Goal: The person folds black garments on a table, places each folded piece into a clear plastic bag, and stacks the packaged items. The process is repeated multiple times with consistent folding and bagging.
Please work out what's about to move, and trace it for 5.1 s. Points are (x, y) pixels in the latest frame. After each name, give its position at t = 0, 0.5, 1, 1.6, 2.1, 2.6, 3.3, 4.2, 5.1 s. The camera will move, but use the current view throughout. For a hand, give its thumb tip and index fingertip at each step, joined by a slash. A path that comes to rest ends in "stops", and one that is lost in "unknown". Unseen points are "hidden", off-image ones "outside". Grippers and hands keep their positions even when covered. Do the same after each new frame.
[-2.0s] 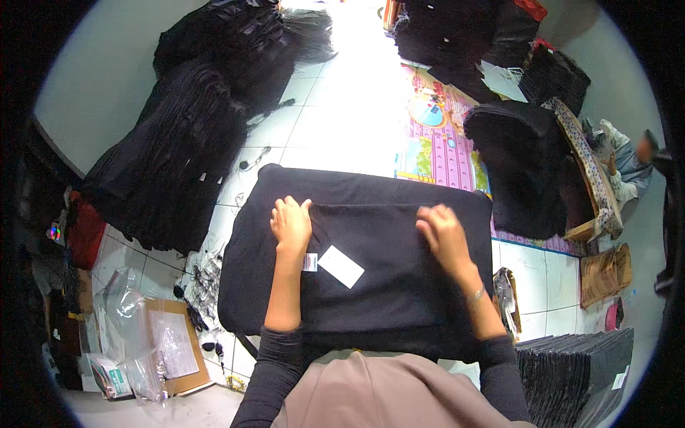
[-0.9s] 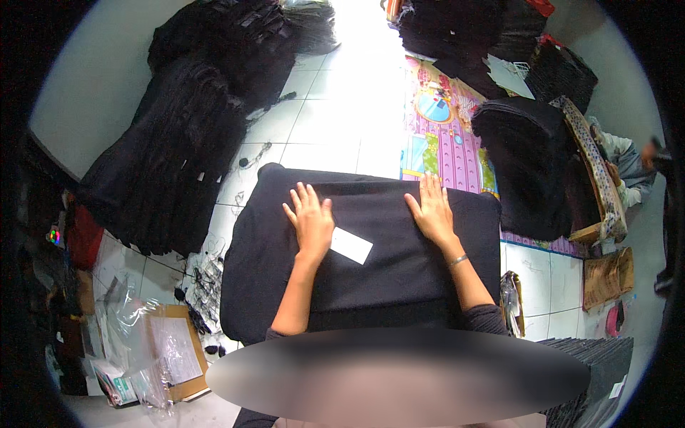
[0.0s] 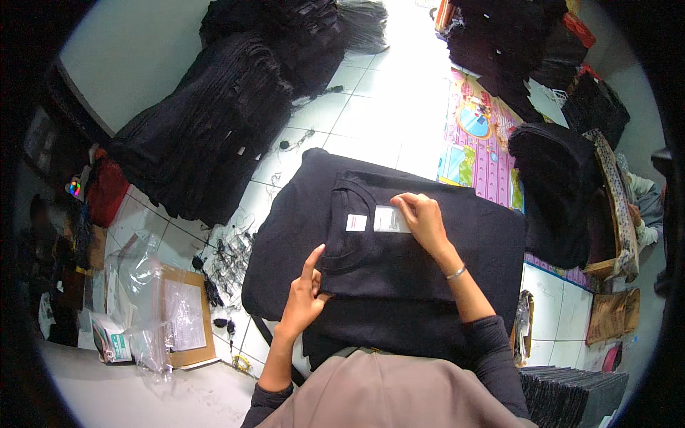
black T-shirt with white tag: (398, 238) (400, 239) (400, 264) (392, 259) (379, 255) (380, 260) (398, 258) (471, 249) (479, 276)
clear plastic bag: (137, 294) (137, 294) (137, 294) (137, 294) (137, 294) (140, 302) (127, 277) (364, 203) (363, 212)
left hand: (334, 297)/(317, 245) (322, 285)/(345, 266) (320, 264)/(320, 251) (350, 212)/(337, 220) (174, 235)/(167, 225) (186, 286)/(164, 274) (99, 274)/(99, 279) (362, 256)/(367, 229) (383, 275)/(372, 235)
right hand: (395, 210)/(394, 200) (355, 248)/(356, 213) (479, 314)/(478, 306) (432, 236)/(429, 224) (365, 224)/(354, 208) (367, 222)/(357, 207) (356, 238)/(344, 210) (472, 218)/(479, 195) (474, 258)/(483, 218)

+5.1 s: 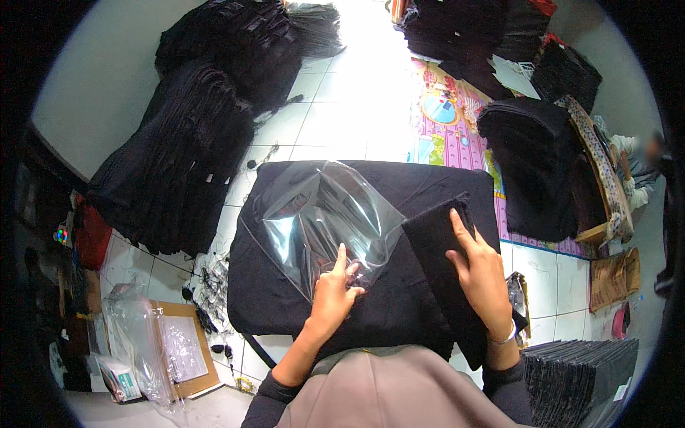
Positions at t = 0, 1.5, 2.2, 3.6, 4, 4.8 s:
black T-shirt with white tag: (455, 273) (412, 294) (374, 250) (372, 240) (372, 240) (363, 241)
clear plastic bag: (323, 227) (350, 251) (360, 251) (371, 240) (370, 240) (363, 243)
left hand: (359, 282)/(342, 245) (384, 263)/(372, 229) (352, 311)/(354, 325) (331, 286)/(336, 297) (315, 259)/(317, 267) (285, 233)/(271, 213)
right hand: (447, 255)/(451, 212) (424, 294)/(433, 279) (428, 276)/(426, 281) (322, 220)/(307, 197) (306, 219)/(296, 193) (425, 245)/(440, 223)

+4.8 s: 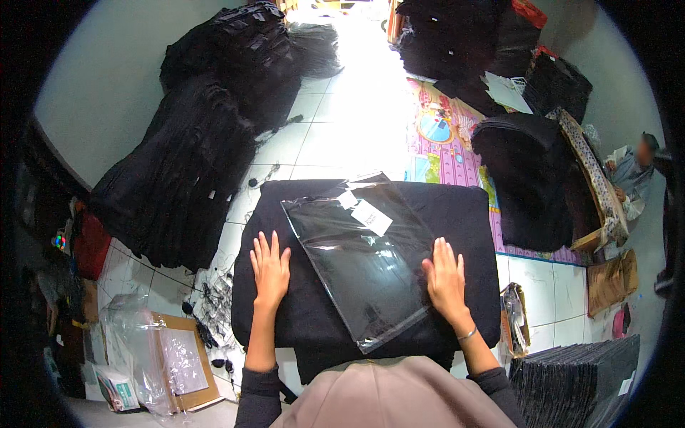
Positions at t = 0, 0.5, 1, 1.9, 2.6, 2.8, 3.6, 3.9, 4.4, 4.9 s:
black T-shirt with white tag: (364, 257) (427, 173) (398, 256) (380, 268) (370, 266) (366, 181) (368, 255) stops
clear plastic bag: (364, 259) (427, 172) (398, 258) (380, 270) (370, 265) (365, 161) (369, 260) stops
left hand: (288, 249)/(274, 230) (288, 260)/(277, 241) (395, 344)/(408, 322) (334, 334)/(344, 325) (271, 256)/(275, 256) (205, 166)/(216, 148) (304, 306)/(294, 294) (314, 326)/(300, 309) (310, 331)/(313, 310) (314, 327)/(311, 322)
right hand: (424, 259)/(438, 238) (427, 162)/(439, 160) (429, 268)/(450, 242) (405, 209)/(412, 189) (460, 252)/(461, 251) (522, 181)/(524, 178) (409, 284)/(406, 261) (340, 330)/(334, 311) (333, 343)/(338, 337) (523, 293)/(522, 295)

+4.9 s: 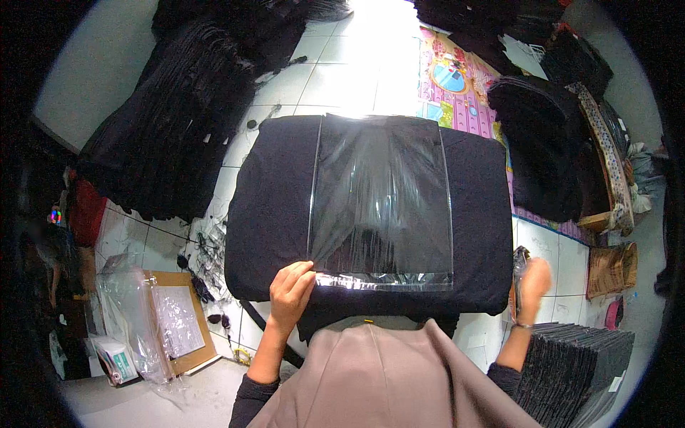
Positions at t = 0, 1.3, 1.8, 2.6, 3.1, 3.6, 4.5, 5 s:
black T-shirt with white tag: (381, 197) (384, 192) (441, 175) (409, 198) (416, 200) (329, 194) hidden (611, 386)
clear plastic bag: (381, 201) (384, 193) (443, 175) (408, 198) (417, 200) (329, 194) (623, 385) (610, 386)
left hand: (315, 278)/(312, 273) (311, 269)/(314, 259) (273, 245)/(251, 227) (381, 286)/(365, 222) (320, 244)/(335, 240) (343, 256)/(355, 225) (336, 216)/(336, 198) (271, 216)/(253, 196)
right hand: (533, 260)/(531, 262) (457, 272)/(453, 265) (453, 126)/(436, 97) (464, 219)/(463, 201) (381, 252)/(384, 225) (383, 227)/(390, 200) (598, 394)/(613, 380) (581, 377)/(603, 382)

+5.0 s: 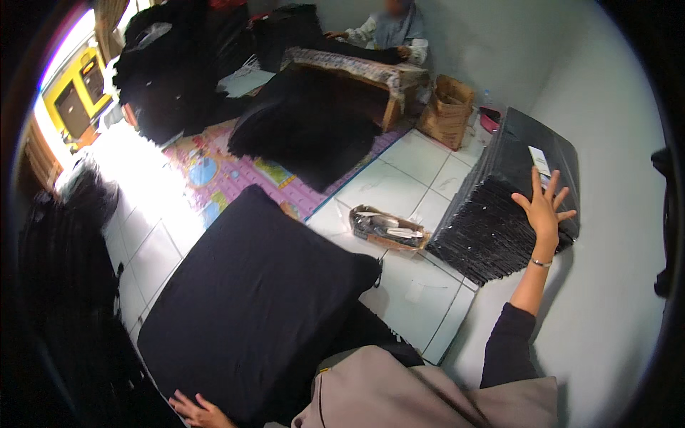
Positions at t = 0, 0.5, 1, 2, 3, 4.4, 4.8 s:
black T-shirt: (252, 305) (233, 325) (219, 343) (142, 287) (138, 271) (243, 317) (227, 339)
left hand: (200, 394)/(180, 393) outside outside unknown
right hand: (513, 197)/(536, 168) (287, 308)/(272, 288) (304, 338)/(293, 340) (348, 74)/(341, 58) (292, 53)/(286, 41) (346, 202)/(351, 201) (255, 212)/(250, 208)

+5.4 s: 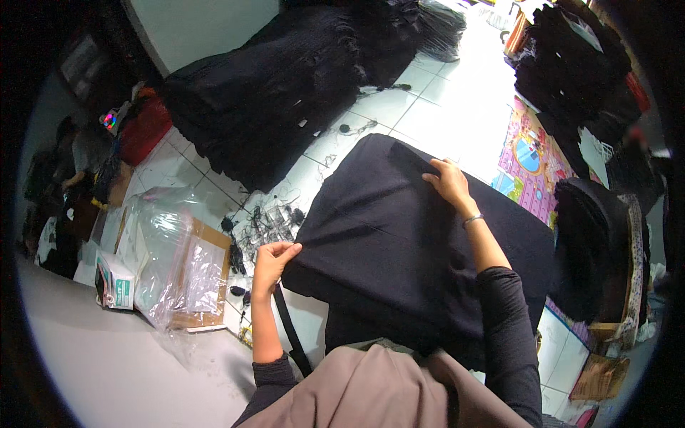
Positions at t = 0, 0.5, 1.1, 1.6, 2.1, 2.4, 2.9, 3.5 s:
black T-shirt: (412, 246) (432, 246) (450, 258) (452, 258) (453, 269) (435, 266) (449, 267) (433, 258)
left hand: (299, 246)/(297, 248) (379, 252)/(382, 234) (281, 239)/(268, 254) (278, 231)/(259, 246) (268, 252)/(252, 264) (360, 242)/(358, 227) (431, 270)/(427, 259) (350, 147)/(338, 148)
right hand: (423, 171)/(431, 163) (378, 281)/(382, 252) (541, 296)/(542, 307) (538, 327)/(531, 325) (545, 342)/(543, 340) (536, 342)/(534, 339) (537, 329)/(530, 330) (550, 246)/(543, 248)

